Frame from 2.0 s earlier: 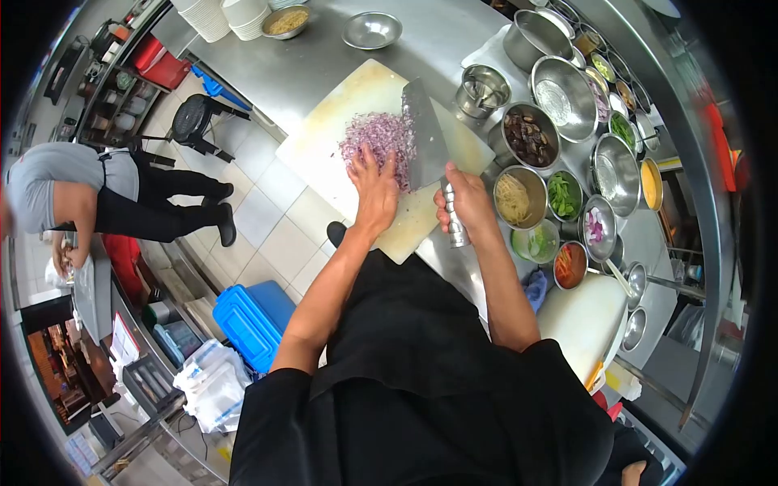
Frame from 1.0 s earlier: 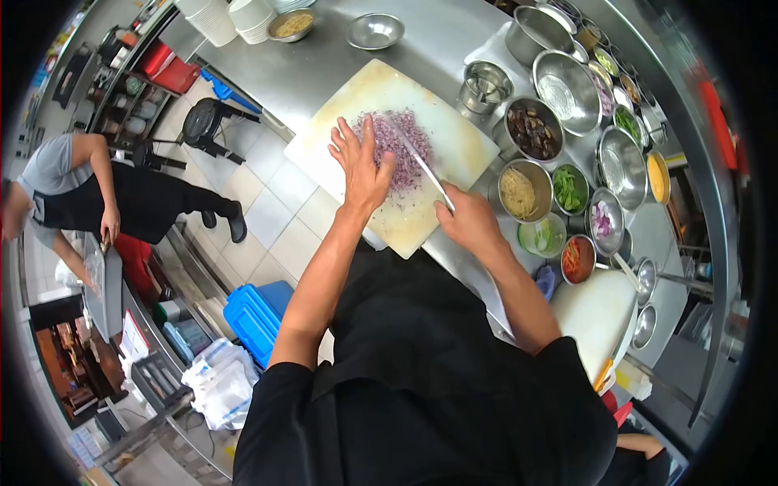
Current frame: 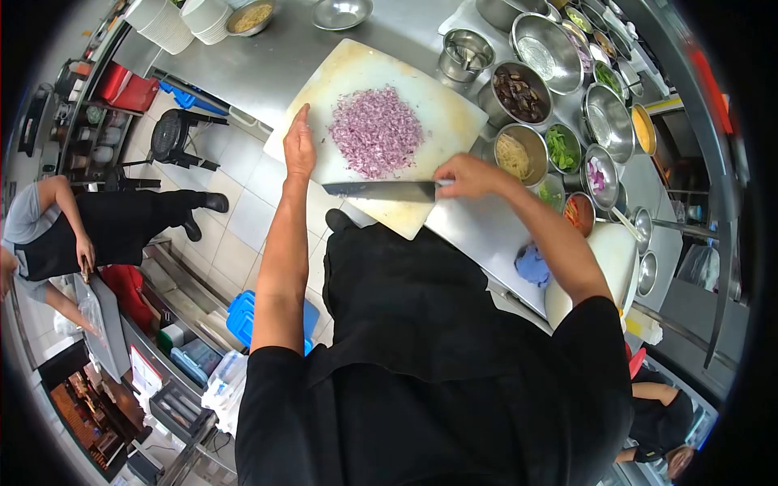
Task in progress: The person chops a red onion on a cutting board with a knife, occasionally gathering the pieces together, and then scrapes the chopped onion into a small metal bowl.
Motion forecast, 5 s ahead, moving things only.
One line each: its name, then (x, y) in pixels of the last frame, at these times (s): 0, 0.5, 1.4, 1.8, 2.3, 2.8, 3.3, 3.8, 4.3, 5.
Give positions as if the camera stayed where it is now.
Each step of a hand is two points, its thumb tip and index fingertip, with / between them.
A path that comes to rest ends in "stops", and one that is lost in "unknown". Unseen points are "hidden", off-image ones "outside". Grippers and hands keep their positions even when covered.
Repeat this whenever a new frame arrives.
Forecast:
large steel chef's knife: (404, 191) (432, 131) (415, 113) (402, 145) (397, 176) (366, 155) (355, 141) (358, 143) (366, 148) (336, 148)
pile of chopped red onion: (376, 132) (373, 119) (371, 123) (375, 133) (376, 139) (370, 130) (365, 127) (361, 128) stops
left hand: (305, 117)/(310, 104) (332, 151)/(313, 106) (345, 85)/(350, 69) (366, 108)/(378, 95) (384, 127)/(394, 126) (357, 105)/(369, 94) (346, 102)/(359, 88) (343, 101)/(356, 87) (337, 100)/(352, 86) (326, 110)/(339, 92)
right hand: (441, 194)/(436, 181) (461, 170)/(465, 158) (419, 139)/(426, 136) (389, 189)/(401, 179) (381, 196)/(388, 196) (359, 174)/(357, 180) (346, 159)/(342, 172) (351, 158)/(342, 178) (360, 168)/(351, 180) (332, 170)/(323, 184)

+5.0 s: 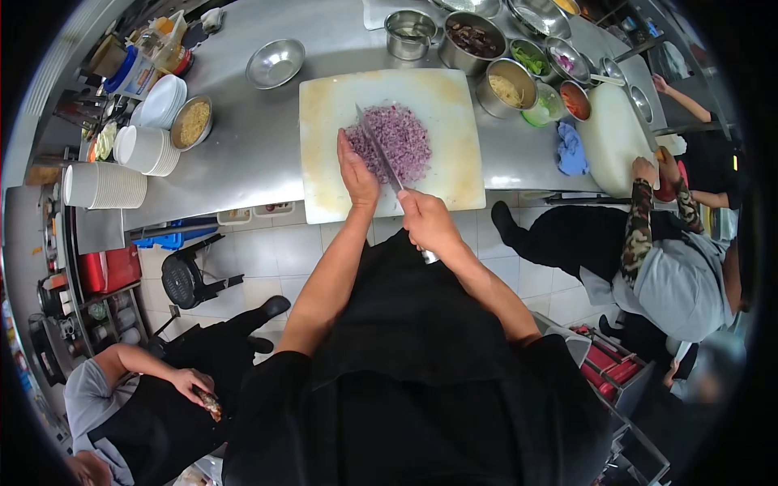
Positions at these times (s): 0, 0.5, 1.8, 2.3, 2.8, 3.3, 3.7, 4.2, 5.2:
large steel chef's knife: (390, 173) (391, 160) (412, 140) (415, 145) (409, 152) (396, 169) (436, 152) (406, 162) (417, 146)
pile of chopped red onion: (391, 143) (391, 142) (389, 142) (394, 139) (410, 140) (399, 141) (397, 146) stops
left hand: (350, 148)/(343, 128) (354, 147)/(346, 128) (359, 144)/(351, 126) (374, 139)/(356, 122) (370, 131)/(364, 114) (357, 141)/(345, 122) (363, 122)/(348, 108) (366, 129)/(365, 114) (372, 119)/(371, 106)
right hand: (403, 193)/(400, 210) (402, 179)/(400, 198) (418, 146)/(420, 174) (421, 151)/(420, 175) (415, 170)/(415, 189) (401, 170)/(403, 193) (446, 167)/(438, 188) (416, 177)/(413, 199) (424, 156)/(428, 185)

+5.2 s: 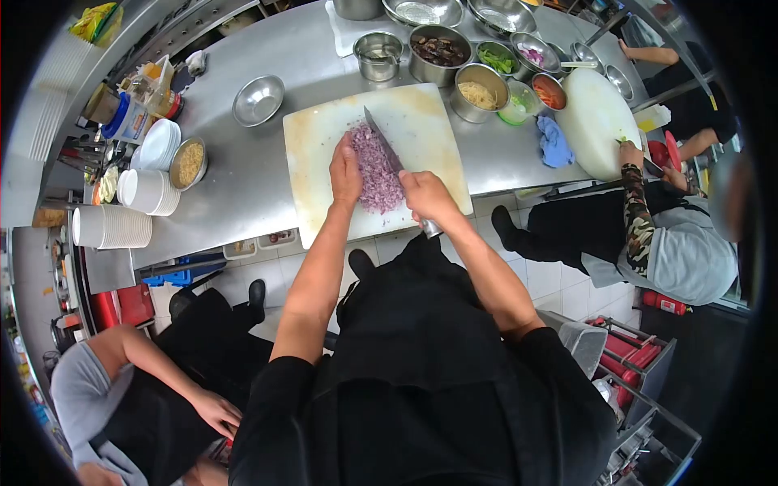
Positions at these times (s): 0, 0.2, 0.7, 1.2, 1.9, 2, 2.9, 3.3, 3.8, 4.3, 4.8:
large steel chef's knife: (394, 162) (404, 162) (404, 176) (376, 181) (382, 174) (396, 166) (378, 177) (370, 182) (413, 168) (380, 175) (369, 183)
left hand: (349, 142)/(349, 130) (389, 185)/(370, 156) (366, 149)/(355, 137) (340, 158)/(336, 145) (347, 153)/(332, 141) (349, 146)/(333, 137) (338, 162)/(331, 146) (342, 161)/(328, 148) (382, 141)/(385, 140) (345, 152)/(340, 138) (341, 155)/(335, 140)
right hand: (401, 170)/(410, 196) (418, 174)/(420, 200) (412, 187)/(412, 211) (385, 194)/(386, 207) (396, 180)/(401, 206) (406, 181)/(406, 206) (390, 198)/(390, 217) (383, 195)/(387, 210) (424, 174)/(427, 201) (391, 188)/(394, 207) (381, 191)/(385, 208)

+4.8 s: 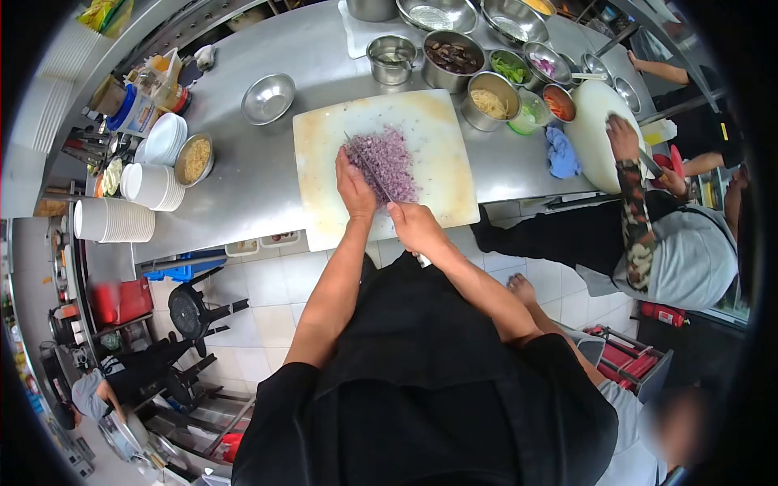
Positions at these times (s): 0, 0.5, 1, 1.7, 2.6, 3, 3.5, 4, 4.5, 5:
large steel chef's knife: (379, 192) (418, 178) (394, 184) (367, 191) (399, 186) (405, 171) (421, 170) (391, 182) (408, 169) (395, 143)
pile of chopped red onion: (383, 165) (384, 169) (382, 174) (379, 174) (373, 170) (375, 173) (389, 181) (381, 181) stops
left hand: (352, 161)/(345, 146) (358, 158)/(345, 145) (353, 165)/(345, 149) (334, 179)/(326, 161) (344, 171)/(333, 157) (345, 174)/(336, 158) (382, 135)/(382, 127) (351, 156)/(353, 145) (363, 135)/(353, 123) (319, 119)/(318, 114)
right hand: (391, 201)/(394, 218) (419, 192)/(417, 206) (403, 205)/(405, 221) (383, 209)/(385, 226) (401, 190)/(401, 205) (413, 187)/(413, 214) (422, 169)/(424, 183) (400, 194)/(406, 217) (420, 182)/(421, 208) (406, 153)/(413, 160)

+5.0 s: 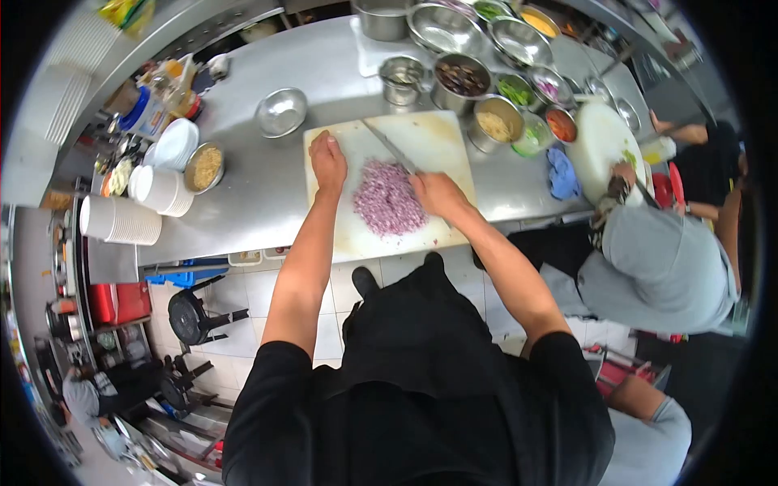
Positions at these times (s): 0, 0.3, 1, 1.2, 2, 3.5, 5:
large steel chef's knife: (404, 162) (431, 188) (390, 197) (384, 198) (392, 191) (395, 196) (369, 186)
left hand: (331, 135)/(330, 130) (382, 160)/(386, 159) (363, 184)/(356, 169) (359, 184)/(350, 170) (360, 185)/(353, 170) (363, 185)/(359, 171) (362, 160)/(377, 150)
right hand: (414, 172)/(420, 179) (440, 200)/(443, 222) (398, 211)/(405, 233) (392, 213)/(396, 231) (400, 201)/(403, 225) (405, 206)/(405, 226) (351, 202)/(347, 215)

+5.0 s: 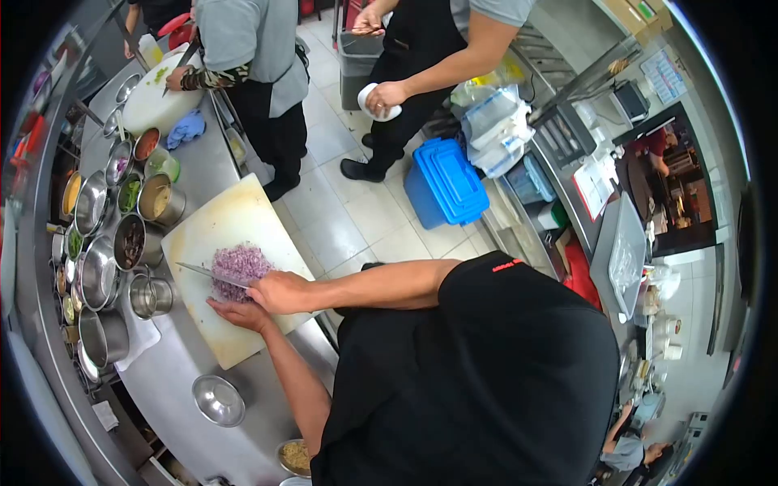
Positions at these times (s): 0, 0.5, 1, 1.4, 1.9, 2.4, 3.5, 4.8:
large steel chef's knife: (231, 282) (230, 279) (237, 268) (223, 255) (236, 270) (235, 285) (239, 281) (252, 275)
pile of chopped red onion: (241, 271) (239, 270) (236, 276) (235, 276) (233, 280) stops
left hand: (218, 302)/(208, 295) (218, 302)/(209, 298) (220, 299)/(208, 301) (216, 301)/(205, 300) (214, 287)/(203, 289) (213, 303)/(201, 306) (225, 305)/(214, 307) (236, 291)/(220, 303)
right hand: (249, 292)/(265, 294) (247, 285)/(266, 291) (244, 265)/(254, 271) (234, 249)/(258, 257) (248, 265)/(261, 269) (251, 280)/(272, 283) (255, 281)/(268, 283) (264, 269)/(285, 275)

